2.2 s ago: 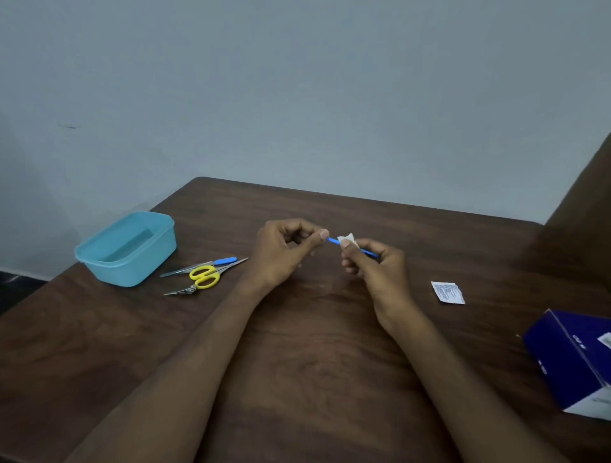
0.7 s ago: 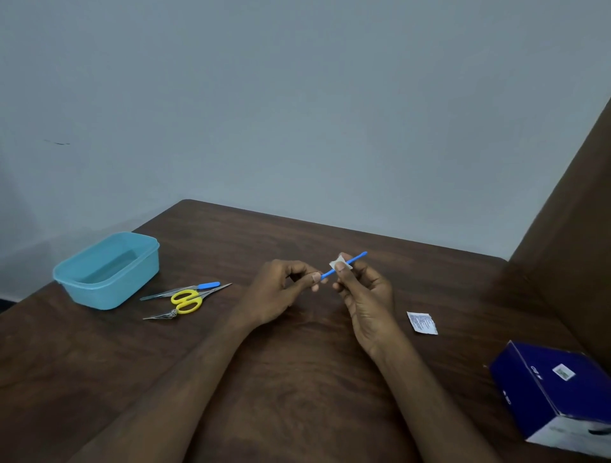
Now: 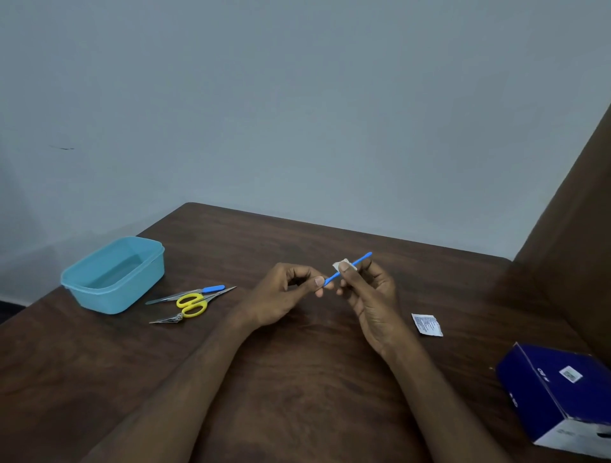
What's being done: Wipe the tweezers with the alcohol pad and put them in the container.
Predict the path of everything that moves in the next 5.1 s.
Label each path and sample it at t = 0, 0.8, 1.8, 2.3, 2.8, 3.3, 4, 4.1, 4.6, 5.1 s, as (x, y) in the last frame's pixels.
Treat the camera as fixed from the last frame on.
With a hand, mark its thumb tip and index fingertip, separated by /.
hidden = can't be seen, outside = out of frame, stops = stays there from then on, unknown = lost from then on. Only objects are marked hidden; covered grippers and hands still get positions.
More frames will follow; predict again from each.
blue plastic scalpel: (346, 269) (348, 273) (344, 274) (347, 272) (343, 268) (343, 272) (342, 267) (345, 267) (346, 267) (357, 278)
white alcohol pad: (343, 265) (347, 271) (349, 269) (368, 259) (373, 258) (351, 268) (353, 263) (356, 262) (339, 268) (346, 278)
left hand: (317, 279)/(316, 294) (318, 279)/(318, 294) (328, 295)/(325, 292) (324, 281)/(322, 298) (321, 280)/(321, 274) (320, 271)/(322, 290) (317, 270)/(321, 285) (320, 275)/(322, 282) (325, 281)/(325, 276) (329, 287)/(326, 285)
right hand: (340, 267)/(347, 275) (343, 271)/(340, 272) (339, 274)/(344, 273) (357, 264)/(363, 261) (365, 263)/(367, 258) (341, 272)/(344, 271) (343, 269)/(348, 267) (346, 267)/(350, 264) (334, 273)/(335, 273) (341, 280)/(343, 280)

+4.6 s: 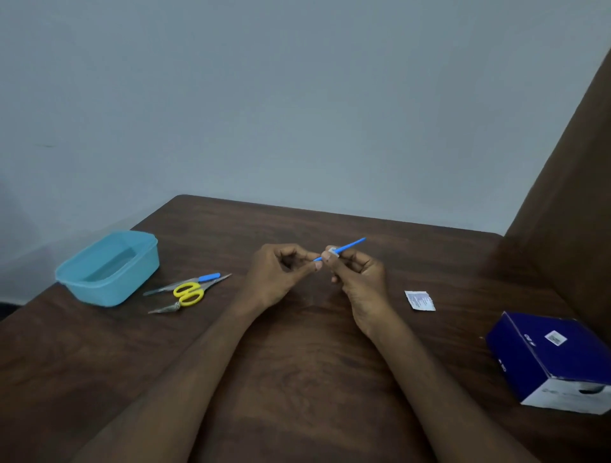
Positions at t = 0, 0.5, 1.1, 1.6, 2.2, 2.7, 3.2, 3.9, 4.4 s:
blue plastic scalpel: (338, 250) (350, 260) (342, 248) (340, 250) (338, 248) (338, 252) (343, 255) stops
white alcohol pad: (331, 251) (338, 260) (356, 242) (343, 248) (340, 247) (342, 249) (362, 240) (354, 247) (361, 245)
left hand: (318, 265)/(317, 260) (322, 271)/(319, 268) (315, 261)/(317, 271) (321, 266)/(311, 272) (323, 267)/(321, 281) stops
right hand: (327, 256)/(327, 256) (333, 263)/(335, 262) (347, 248)/(348, 245) (335, 250)/(337, 259) (333, 251)/(336, 258) (334, 250)/(334, 260) (354, 241)/(356, 245) (347, 245)/(348, 253) (355, 244)/(358, 249)

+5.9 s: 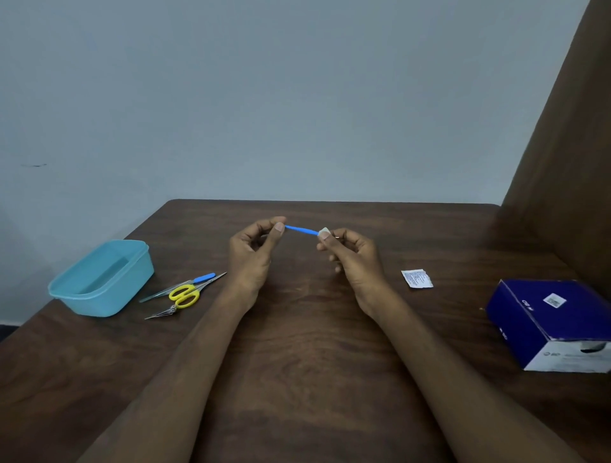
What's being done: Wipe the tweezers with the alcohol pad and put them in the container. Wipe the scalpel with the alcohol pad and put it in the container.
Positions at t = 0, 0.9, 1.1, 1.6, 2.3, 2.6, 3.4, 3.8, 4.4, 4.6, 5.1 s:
blue plastic scalpel: (307, 232) (323, 238) (327, 244) (327, 243) (314, 233) (286, 232) (88, 245) (106, 266) hidden hidden hidden
white alcohol pad: (325, 233) (338, 229) (348, 227) (363, 219) (347, 227) (318, 253) (205, 295) stops
metal tweezers: (156, 296) (156, 296) (156, 296) (156, 296) (156, 296) (156, 296) (156, 296) (156, 296) (156, 296) (156, 296) (176, 286)
left hand: (279, 226)/(281, 222) (301, 257)/(311, 245) (304, 260)/(314, 248) (312, 257)/(310, 254) (300, 250)/(298, 251) (278, 253)/(277, 253) (61, 273)/(62, 273) (92, 282)/(70, 266) (101, 255)/(96, 246) (136, 265)/(141, 260) (145, 285)/(140, 275)
right hand: (324, 231)/(323, 243) (336, 229)/(336, 233) (344, 227)/(344, 231) (359, 219)/(359, 221) (356, 223)/(348, 224) (318, 254)/(319, 249) (204, 293)/(203, 290) (202, 286)/(199, 292) (201, 288)/(199, 297) stops

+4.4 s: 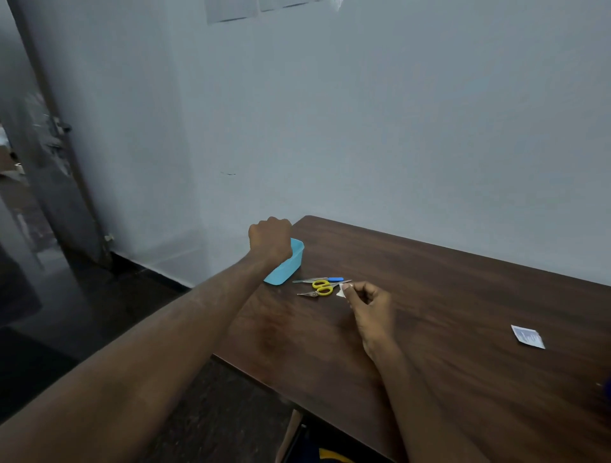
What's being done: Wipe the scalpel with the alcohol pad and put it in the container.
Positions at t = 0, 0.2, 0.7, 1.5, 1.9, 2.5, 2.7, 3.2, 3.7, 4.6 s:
white alcohol pad: (343, 290) (343, 290) (344, 290) (367, 288) (421, 281) (443, 279) (451, 275) (449, 276) (445, 278) (460, 275)
metal tweezers: (304, 281) (304, 281) (321, 278) (353, 274) (399, 271) (445, 280) (453, 281) (452, 278) (452, 275) (449, 288)
left hand: (284, 245)/(281, 238) (302, 257)/(303, 255) (301, 272)/(298, 265) (345, 283)/(343, 283) (392, 282)/(396, 281) (436, 289)/(442, 287) (442, 292)/(446, 287) (441, 290)/(440, 300) (439, 285)/(439, 295) (440, 292)/(441, 299)
right hand: (345, 285)/(343, 291) (345, 285)/(344, 292) (345, 286)/(344, 292) (369, 286)/(368, 286) (420, 282)/(423, 275) (444, 277)/(445, 279) (452, 276)/(454, 277) (451, 277)/(454, 277) (445, 278)/(450, 277) (460, 274)/(466, 276)

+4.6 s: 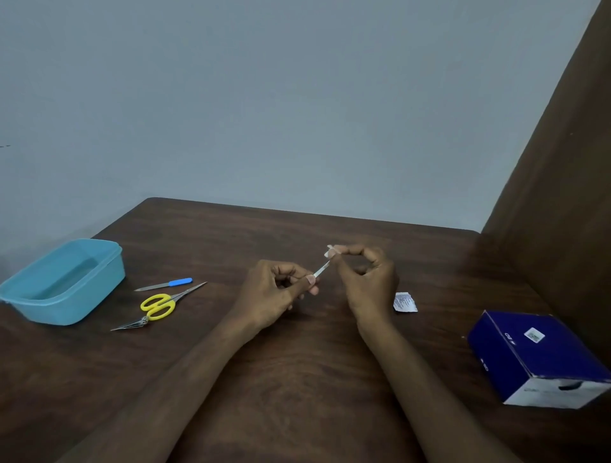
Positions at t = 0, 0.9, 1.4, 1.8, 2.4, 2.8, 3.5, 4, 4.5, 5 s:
white alcohol pad: (331, 251) (322, 260) (318, 262) (323, 258) (315, 260) (319, 261) (327, 259) (344, 256) (359, 246) (330, 251)
metal tweezers: (322, 268) (323, 255) (318, 258) (322, 252) (321, 250) (325, 255) (327, 259) (333, 265) (324, 260) (326, 259)
right hand: (331, 250)/(337, 250) (326, 255)/(326, 257) (318, 265)/(320, 261) (324, 261)/(324, 256) (321, 264)/(324, 262) (326, 264)/(328, 264) (331, 258)/(332, 262) (350, 258)/(344, 250) (363, 247)/(363, 245) (329, 252)/(339, 255)

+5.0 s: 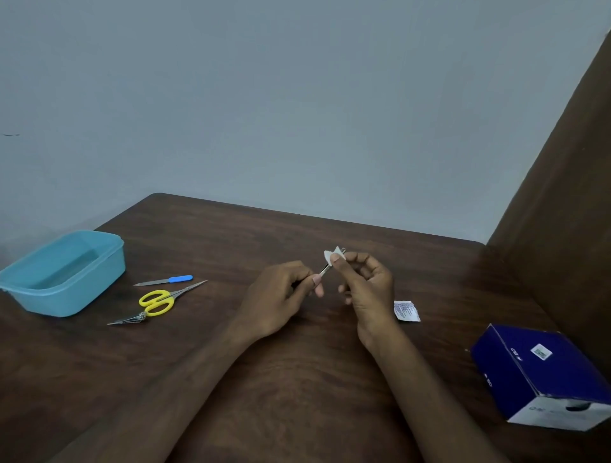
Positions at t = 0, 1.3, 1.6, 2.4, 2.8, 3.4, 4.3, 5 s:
white alcohol pad: (334, 255) (344, 249) (328, 259) (347, 252) (366, 247) (336, 253) (339, 251) (335, 256)
right hand: (333, 256)/(342, 260) (340, 250)/(332, 261) (326, 260)/(330, 266) (340, 253)/(340, 253) (358, 248)/(362, 250) (336, 257)/(335, 254) (344, 253)/(344, 252) (337, 259)/(341, 252)

